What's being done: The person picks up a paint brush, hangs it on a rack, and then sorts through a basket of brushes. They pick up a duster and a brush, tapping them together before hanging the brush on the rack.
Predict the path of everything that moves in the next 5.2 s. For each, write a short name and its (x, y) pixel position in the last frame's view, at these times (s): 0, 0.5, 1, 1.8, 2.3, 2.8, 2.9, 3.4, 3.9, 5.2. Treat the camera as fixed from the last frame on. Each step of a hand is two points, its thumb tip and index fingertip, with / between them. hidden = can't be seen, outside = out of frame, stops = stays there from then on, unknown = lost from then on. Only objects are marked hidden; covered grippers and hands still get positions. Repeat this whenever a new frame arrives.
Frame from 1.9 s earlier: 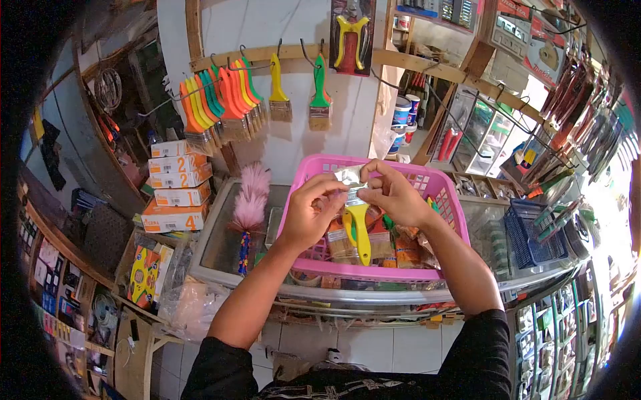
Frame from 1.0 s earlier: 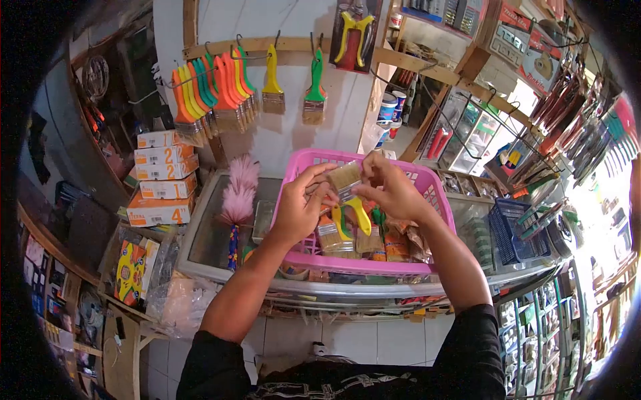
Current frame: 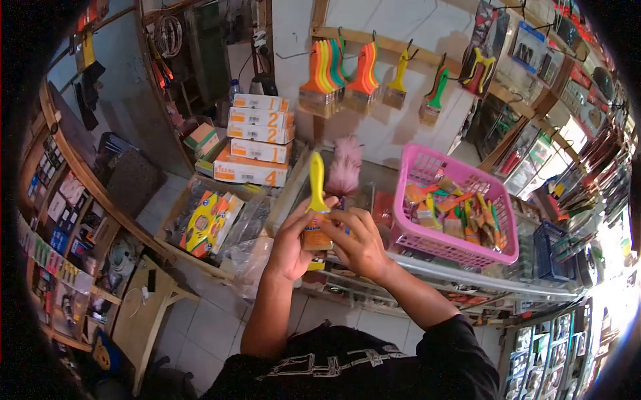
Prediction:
yellow-handled paint brush: (317, 205) (289, 219) (281, 223) (290, 213) (284, 217) (269, 193) (270, 194) (279, 150) (300, 191) (276, 175)
pink feather duster: (344, 174) (344, 174) (336, 172) (323, 199) (310, 209) (284, 235) (287, 235) (310, 210) (300, 234) (300, 223)
left hand: (310, 210)/(323, 194) (282, 223)/(288, 209) (271, 227)/(283, 217) (272, 214)/(294, 210) (266, 216)/(287, 209) (260, 211)/(285, 204) (260, 212)/(284, 203) (263, 200)/(294, 191) (275, 192)/(312, 180) (275, 203)/(299, 188)
right hand: (335, 242)/(325, 222) (328, 212)/(346, 186) (331, 212)/(341, 190) (348, 258)/(348, 249) (337, 263)/(337, 260) (331, 275)/(334, 268) (330, 274)/(332, 268) (336, 271)/(339, 264) (344, 279)/(346, 268) (344, 272)/(349, 261)

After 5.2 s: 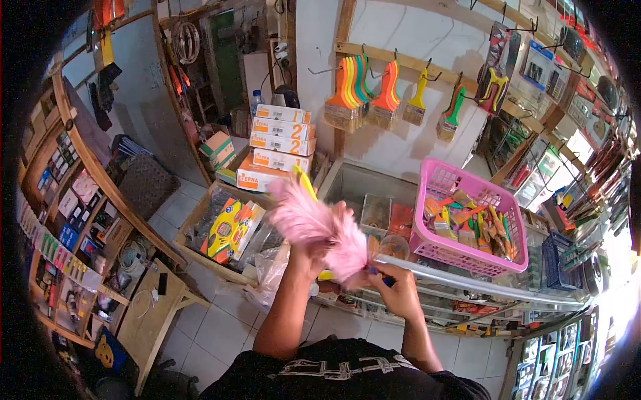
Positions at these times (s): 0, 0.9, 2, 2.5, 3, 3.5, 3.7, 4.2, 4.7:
yellow-handled paint brush: (307, 186) hidden (328, 180) (350, 181) (320, 214) (314, 201) (318, 217) (324, 249) (312, 252)
pink feather duster: (327, 232) (345, 233) (339, 228) (349, 216) (346, 213) (316, 236) (327, 214) (356, 192) (357, 185)
left hand: (307, 212)/(329, 199) (315, 208)/(341, 193) (315, 204)/(341, 189) (338, 210)/(351, 210) (310, 209)/(329, 207) (313, 227)/(336, 202) (322, 223)/(345, 218) (317, 231)/(337, 226) (305, 236)/(325, 233)
right hand: (370, 278)/(374, 268) (383, 280)/(386, 275) (375, 275)/(379, 269) (386, 265)/(388, 259) (375, 264)/(376, 261) (361, 270)/(363, 264) (360, 258)/(361, 251) (363, 237)/(365, 233) (361, 226)/(367, 213)

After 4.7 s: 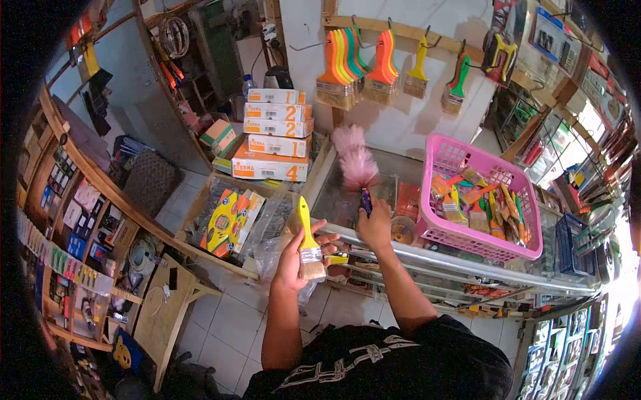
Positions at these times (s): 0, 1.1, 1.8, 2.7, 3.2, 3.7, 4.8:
yellow-handled paint brush: (309, 243) (378, 219) (490, 132) (495, 103) (497, 101) (498, 106) (461, 90)
left hand: (301, 227)/(323, 221) (366, 214)/(387, 201) (477, 169)/(483, 123) (485, 138)/(489, 94) (492, 128)/(492, 83) (495, 119)/(494, 81) (450, 122)/(455, 88)
right hand: (364, 211)/(369, 196) (379, 246)/(388, 216) (491, 159)/(500, 116) (499, 132)/(506, 88) (499, 123)/(506, 81) (504, 108)/(504, 79) (458, 120)/(469, 80)

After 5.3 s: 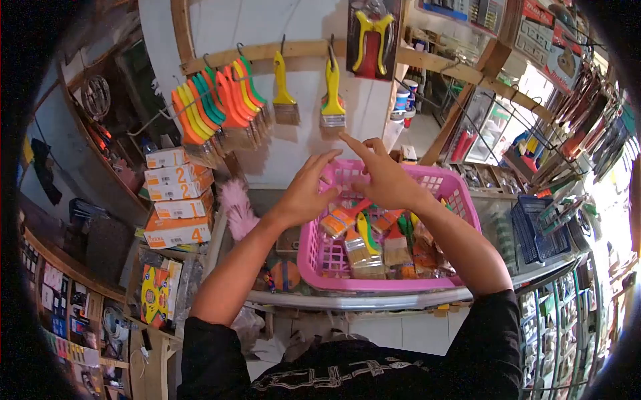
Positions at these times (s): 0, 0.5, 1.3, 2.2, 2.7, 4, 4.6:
red-orange-handled paint brush: (347, 215) (347, 215) (344, 216) (362, 221) (270, 315) (218, 345) (234, 343)
left hand: (337, 192)/(339, 150) (340, 203)/(346, 194) (317, 198)/(323, 196) (324, 193)/(336, 188) (243, 263)/(272, 265) (209, 321)/(213, 301) (230, 336)/(228, 313)
right hand: (356, 185)/(345, 133) (380, 241)/(364, 207) (349, 234)/(336, 209) (368, 212)/(365, 235) (274, 306)/(272, 304) (224, 333)/(220, 329) (241, 332)/(235, 327)

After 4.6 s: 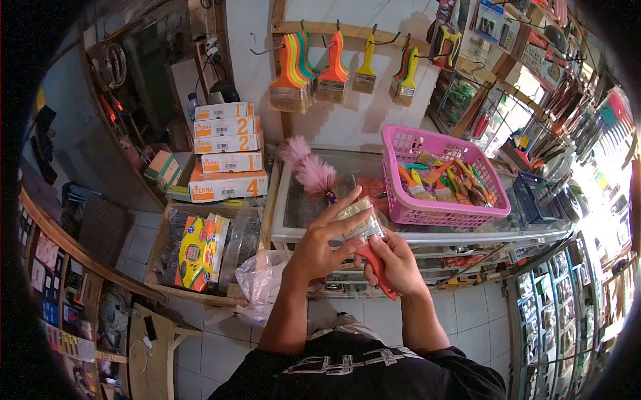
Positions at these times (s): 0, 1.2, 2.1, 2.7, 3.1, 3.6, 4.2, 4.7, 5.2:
pink feather duster: (314, 173) (314, 173) (314, 173) (300, 191) (280, 219) (296, 203) (260, 242) (300, 195) (351, 180)
red-orange-handled paint brush: (370, 247) (315, 235) (297, 234) (266, 228) (269, 239) (262, 229) (253, 217) (266, 223) (286, 213)
left hand: (365, 240)/(370, 211) (289, 212)/(310, 210) (292, 225)/(301, 222) (264, 229)/(270, 216) (257, 230)/(266, 217) (252, 231)/(259, 216) (239, 235)/(244, 223) (256, 229)/(266, 210) (285, 223)/(286, 202)
right hand: (374, 235)/(359, 238) (318, 234)/(318, 206) (331, 205)/(341, 189) (333, 245)/(333, 226) (330, 249)/(332, 236) (335, 255)/(335, 241) (322, 257)/(321, 244) (344, 251)/(345, 237) (371, 247)/(367, 243)

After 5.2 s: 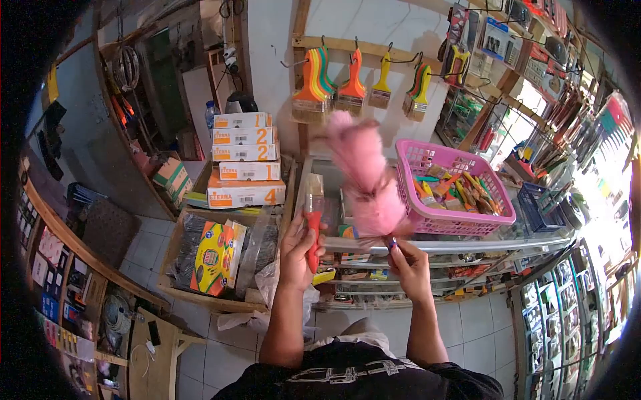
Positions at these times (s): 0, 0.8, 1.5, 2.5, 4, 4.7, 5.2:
pink feather duster: (371, 190) (314, 211) (309, 244) (351, 172) (293, 229) (306, 227) (316, 244)
red-orange-handled paint brush: (312, 219) (283, 230) (306, 211) (340, 250) (297, 194) (334, 195) (318, 204)
left hand: (312, 228)/(311, 209) (291, 238)/(281, 222) (304, 233)/(295, 217) (322, 259)/(315, 238) (293, 238)/(282, 218) (300, 241)/(317, 219) (312, 239)/(308, 220)
right hand: (390, 252)/(386, 249) (363, 255)/(362, 247) (373, 258)/(373, 246) (365, 246)/(367, 231) (357, 256)/(357, 243) (359, 249)/(357, 243) (375, 260)/(373, 245)

